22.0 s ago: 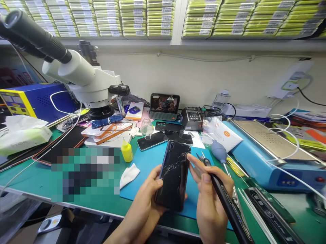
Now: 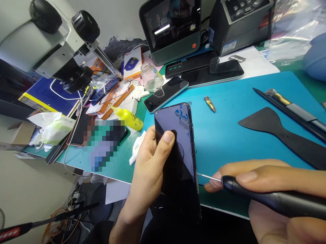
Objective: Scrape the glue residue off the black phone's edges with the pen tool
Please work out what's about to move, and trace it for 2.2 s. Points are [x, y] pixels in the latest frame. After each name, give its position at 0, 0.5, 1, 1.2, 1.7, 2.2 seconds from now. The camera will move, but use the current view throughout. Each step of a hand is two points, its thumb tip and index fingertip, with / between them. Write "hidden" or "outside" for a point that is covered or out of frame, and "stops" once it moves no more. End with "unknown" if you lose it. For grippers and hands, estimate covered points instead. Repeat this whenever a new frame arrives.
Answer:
right hand: [225, 180]/[239, 180] [248, 221]/[245, 189] [263, 207]/[244, 188] [252, 221]/[255, 192] [235, 205]/[244, 183] [233, 201]/[245, 181]

